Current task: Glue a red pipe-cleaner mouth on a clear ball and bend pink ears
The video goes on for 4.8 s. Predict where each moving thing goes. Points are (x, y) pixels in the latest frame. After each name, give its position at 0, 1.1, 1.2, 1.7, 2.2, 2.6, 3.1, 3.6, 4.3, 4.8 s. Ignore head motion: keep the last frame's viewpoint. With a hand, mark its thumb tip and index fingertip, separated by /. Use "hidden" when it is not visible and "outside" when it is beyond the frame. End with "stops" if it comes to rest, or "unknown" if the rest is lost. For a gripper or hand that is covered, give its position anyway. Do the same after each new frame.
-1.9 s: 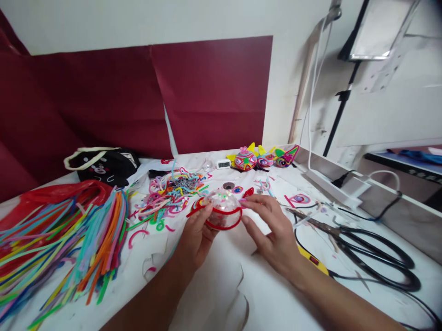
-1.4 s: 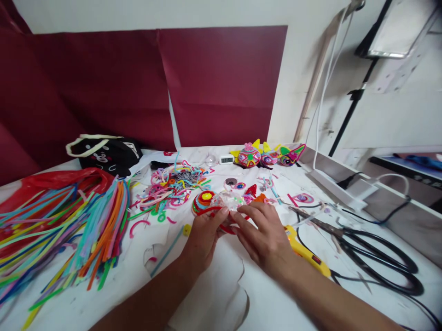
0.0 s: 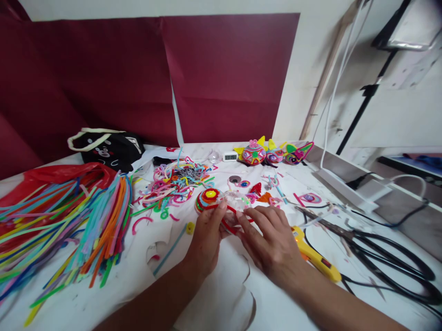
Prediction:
left hand: (231, 203)/(236, 213) (236, 210)/(237, 210) (237, 210)/(236, 210) (224, 206)/(238, 208) (230, 208)/(235, 208) (229, 208)/(237, 209) (232, 210)/(231, 210) (237, 210)/(231, 216) stops

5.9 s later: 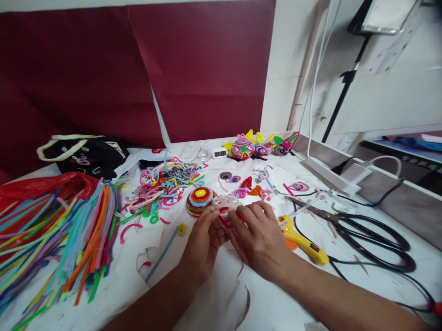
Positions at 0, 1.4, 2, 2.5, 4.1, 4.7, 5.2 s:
clear ball with red pipe-cleaner mouth: (226, 212) (230, 211) (230, 208) (231, 209) (221, 200) (223, 201) (226, 203)
small clear plastic dome: (202, 154) (202, 154) (202, 154) (202, 154) (200, 156) (205, 160) (206, 165)
left hand: (222, 211)/(217, 212) (214, 208)/(215, 203) (212, 207)/(216, 201) (214, 206)/(216, 201) (200, 201)/(203, 191) (202, 202)/(202, 194) (206, 203)/(208, 195)
right hand: (231, 226)/(228, 215) (252, 204)/(247, 192) (248, 207)/(242, 199) (248, 205)/(241, 202) (205, 169)/(203, 164) (208, 164)/(208, 159) unknown

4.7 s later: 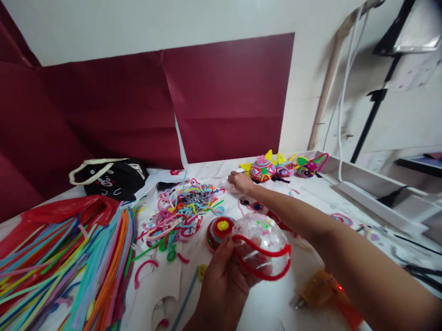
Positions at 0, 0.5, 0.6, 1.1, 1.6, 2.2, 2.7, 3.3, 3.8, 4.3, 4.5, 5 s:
clear ball with red pipe-cleaner mouth: (260, 246) (265, 249) (265, 250) (266, 251) (266, 250) (268, 253) (269, 254) (271, 254) (281, 264) (278, 263) (277, 261) (275, 256)
small clear plastic dome: (225, 182) (228, 189) (228, 190) (225, 191) (222, 191) (228, 187) (226, 200) (232, 198) stops
left hand: (233, 243)/(235, 235) (238, 245)/(243, 237) (239, 245)/(243, 239) (240, 246)/(243, 238) (240, 245)/(243, 240) (242, 244)/(244, 241) (242, 245)/(246, 242) (246, 246)/(249, 242) (257, 254)/(257, 251) (258, 254)/(260, 250) (254, 251)/(256, 244) (250, 248)/(255, 238)

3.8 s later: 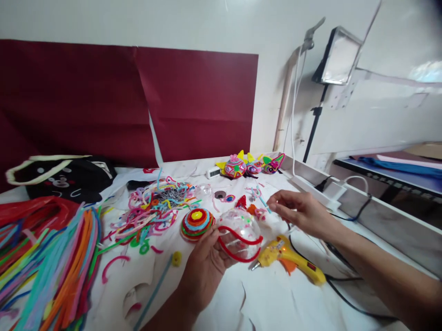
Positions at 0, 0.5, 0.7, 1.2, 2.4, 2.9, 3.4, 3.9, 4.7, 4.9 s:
left hand: (221, 232)/(221, 228) (222, 231)/(223, 227) (219, 230)/(221, 224) (217, 229)/(221, 220) (220, 233)/(220, 228) (221, 235)/(217, 235) (225, 236)/(221, 235) (226, 238)/(220, 239) stops
right hand: (269, 206)/(269, 209) (261, 252)/(254, 248) (263, 243)/(257, 239) (255, 245)/(249, 233) (244, 268)/(235, 252) (244, 273)/(230, 251) (243, 270)/(229, 247) stops

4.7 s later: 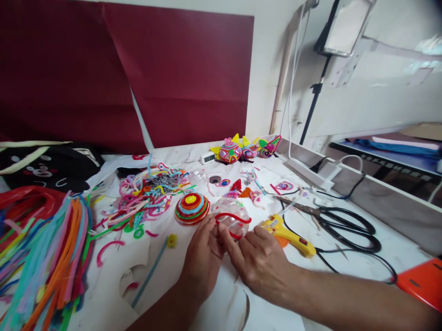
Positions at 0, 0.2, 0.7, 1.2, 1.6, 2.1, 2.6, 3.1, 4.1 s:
left hand: (220, 220)/(215, 222) (220, 219)/(215, 222) (222, 218)/(217, 218) (228, 222)/(226, 224) (229, 222)/(231, 223) (230, 222)/(233, 225) (230, 221)/(235, 226) (230, 222)/(236, 223) (232, 219)/(229, 218)
right hand: (238, 250)/(223, 228) (238, 250)/(223, 227) (240, 228)/(234, 218) (239, 224)/(236, 224) (240, 222)/(239, 225) (239, 228)/(231, 223) (239, 228)/(232, 226) (239, 228)/(233, 227) (237, 231)/(232, 231)

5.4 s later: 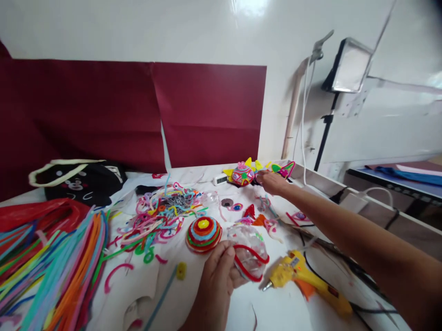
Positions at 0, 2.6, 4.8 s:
right hand: (254, 186)/(254, 181) (276, 182)/(278, 178) (318, 133)/(322, 130)

